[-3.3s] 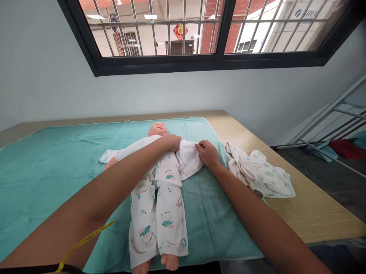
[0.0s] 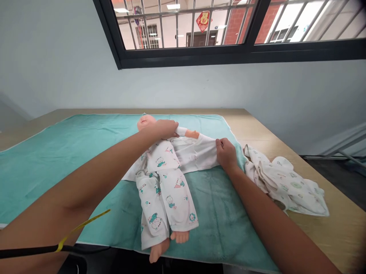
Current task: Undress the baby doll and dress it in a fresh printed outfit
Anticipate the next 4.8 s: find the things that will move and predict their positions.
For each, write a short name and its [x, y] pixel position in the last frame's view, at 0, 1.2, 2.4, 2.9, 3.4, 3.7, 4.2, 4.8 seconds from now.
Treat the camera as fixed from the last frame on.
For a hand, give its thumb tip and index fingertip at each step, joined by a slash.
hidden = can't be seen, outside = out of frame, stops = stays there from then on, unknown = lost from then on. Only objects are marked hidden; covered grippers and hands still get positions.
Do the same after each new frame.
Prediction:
white baby shirt with teal print: [193, 153] [196, 155] [195, 159] [194, 161] [194, 163] [194, 163] [194, 165] [186, 168]
left hand: [179, 137]/[172, 133] [193, 138]/[185, 134] [155, 155]/[159, 150] [138, 155]/[140, 144] [136, 160]/[143, 151] [139, 166]/[138, 170] [139, 167]/[134, 173] [150, 145]/[152, 137]
right hand: [218, 140]/[219, 147] [211, 144]/[212, 149] [218, 140]/[219, 142] [209, 139]/[208, 137] [217, 150]/[214, 144] [207, 171]/[204, 167] [211, 173]/[213, 176] [170, 144]/[171, 139]

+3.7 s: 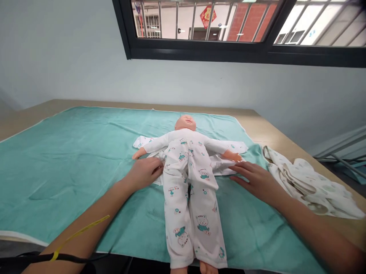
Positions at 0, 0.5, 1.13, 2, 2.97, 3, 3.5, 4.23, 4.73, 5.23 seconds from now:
white baby pants with teal print: [191, 196] [191, 196] [191, 196] [191, 201] [191, 204] [191, 204] [191, 205] [191, 198] stops
left hand: [162, 167]/[159, 171] [161, 167]/[155, 174] [176, 144]/[176, 136] [172, 153]/[172, 154] [164, 156]/[168, 157] [163, 156]/[167, 159] [170, 186]/[175, 152] [174, 164]/[167, 161] [170, 179]/[170, 161] [168, 174]/[167, 169]
right hand: [235, 173]/[230, 169] [240, 176]/[240, 179] [198, 145]/[197, 139] [204, 152]/[202, 153] [210, 159]/[209, 157] [210, 159]/[209, 158] [212, 184]/[203, 159] [201, 167]/[217, 169] [206, 190]/[204, 167] [207, 184]/[209, 180]

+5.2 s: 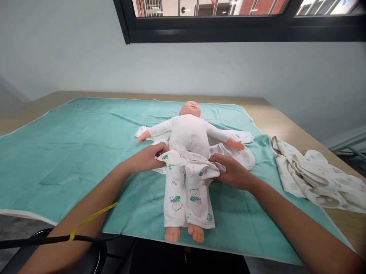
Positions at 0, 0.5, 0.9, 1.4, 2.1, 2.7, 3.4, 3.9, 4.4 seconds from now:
white baby pants with teal print: [189, 186] [187, 188] [188, 192] [188, 198] [188, 206] [187, 206] [189, 202] [189, 200] [188, 206]
left hand: [169, 163]/[168, 159] [167, 164]/[168, 158] [170, 197]/[172, 167] [169, 191]/[164, 184] [172, 225]/[174, 180] [169, 224]/[170, 179] [171, 211]/[169, 189] unknown
right hand: [209, 174]/[211, 171] [211, 182]/[207, 165] [203, 204]/[207, 174] [207, 193]/[214, 186] [208, 212]/[207, 190] [208, 225]/[205, 191] [210, 215]/[210, 201] [204, 263]/[210, 182] [201, 243]/[207, 192]

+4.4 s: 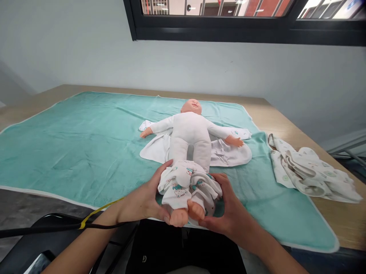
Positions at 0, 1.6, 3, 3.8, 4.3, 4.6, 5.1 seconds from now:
white baby pants with teal print: [189, 187] [192, 192] [192, 230] outside outside outside [215, 248]
left hand: [174, 218]/[172, 161] [187, 235]/[171, 167] [176, 240]/[178, 195] unknown
right hand: [199, 218]/[206, 177] [205, 244]/[202, 171] [215, 242]/[208, 205] outside/[219, 252] unknown

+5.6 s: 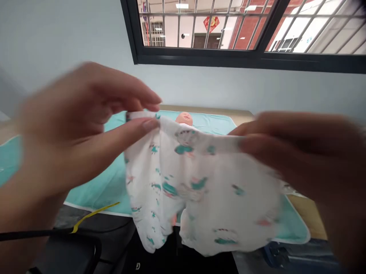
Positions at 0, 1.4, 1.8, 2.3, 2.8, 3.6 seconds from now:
white baby pants with teal print: [197, 183] [189, 141] [187, 116] [191, 115] [190, 114] [205, 114]
left hand: [155, 121]/[157, 101] [191, 76]/[189, 80] [189, 61]/[182, 58] [204, 39]/[203, 44] [219, 5]/[219, 22] [192, 161]/[197, 144]
right hand: [227, 143]/[244, 157] [202, 71]/[210, 81] [209, 39]/[214, 53] [208, 32]/[201, 43] [201, 31]/[192, 54] outside

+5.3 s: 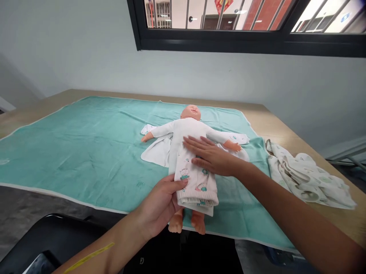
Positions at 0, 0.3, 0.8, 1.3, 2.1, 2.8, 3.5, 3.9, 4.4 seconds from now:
white baby pants with teal print: [196, 177] [197, 176] [187, 170] [161, 168] [157, 170] [144, 172] [112, 159] [112, 163] [112, 163]
right hand: [191, 164]/[180, 146] [197, 150]/[195, 144] [182, 144]/[181, 138] [171, 182]/[154, 177] [181, 178]/[164, 168] [161, 184]/[145, 179] [132, 144]/[131, 138] [126, 139]/[120, 132] [204, 155]/[199, 151]

